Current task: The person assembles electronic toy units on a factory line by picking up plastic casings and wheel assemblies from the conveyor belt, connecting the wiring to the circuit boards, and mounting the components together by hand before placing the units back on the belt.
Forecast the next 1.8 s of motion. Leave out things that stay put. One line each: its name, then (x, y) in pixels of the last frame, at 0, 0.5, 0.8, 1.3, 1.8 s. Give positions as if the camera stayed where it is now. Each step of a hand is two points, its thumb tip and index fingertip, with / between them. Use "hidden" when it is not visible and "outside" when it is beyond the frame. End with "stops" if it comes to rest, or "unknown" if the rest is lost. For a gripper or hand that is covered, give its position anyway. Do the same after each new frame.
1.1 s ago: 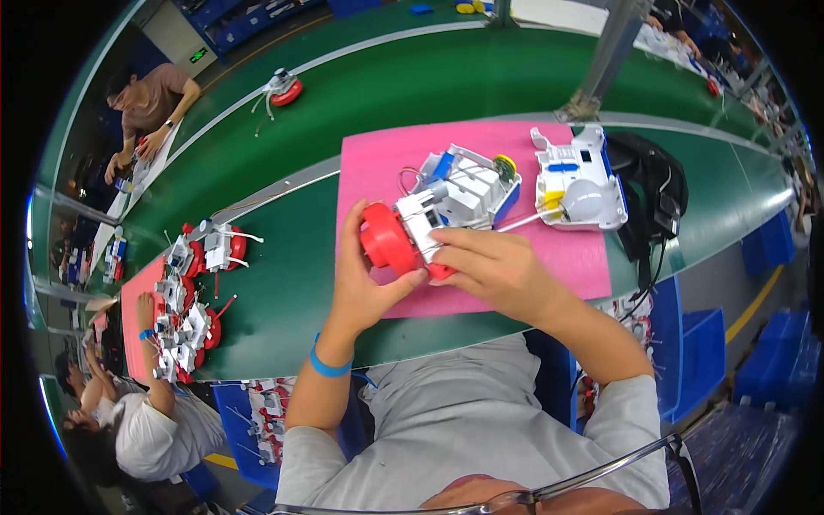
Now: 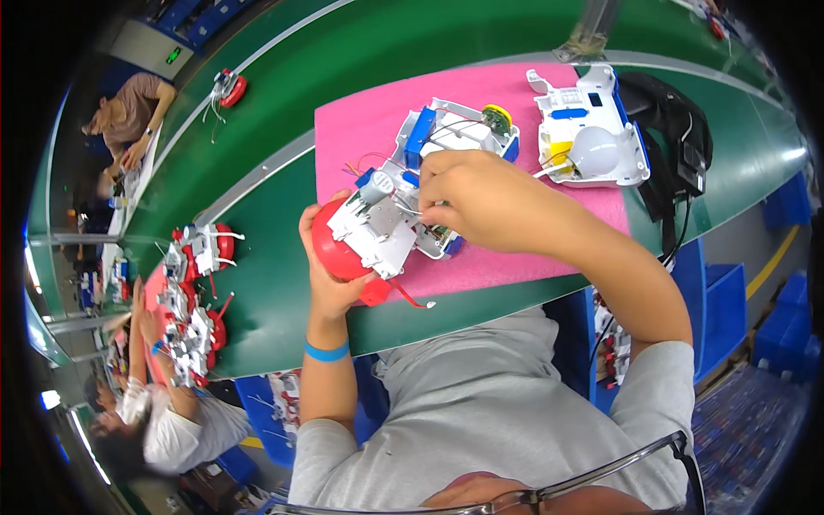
red and white toy wheel assembly with wires: (364, 236) (363, 220) (379, 228) (395, 221) (364, 226)
left hand: (379, 277)/(321, 201) (381, 255)/(321, 190) (399, 270)/(336, 196) (414, 263)/(357, 189) (380, 257)/(324, 194)
right hand: (432, 213)/(431, 208) (418, 201)/(407, 195) (453, 240)/(446, 246) (474, 233)/(460, 231) (447, 200)/(446, 195)

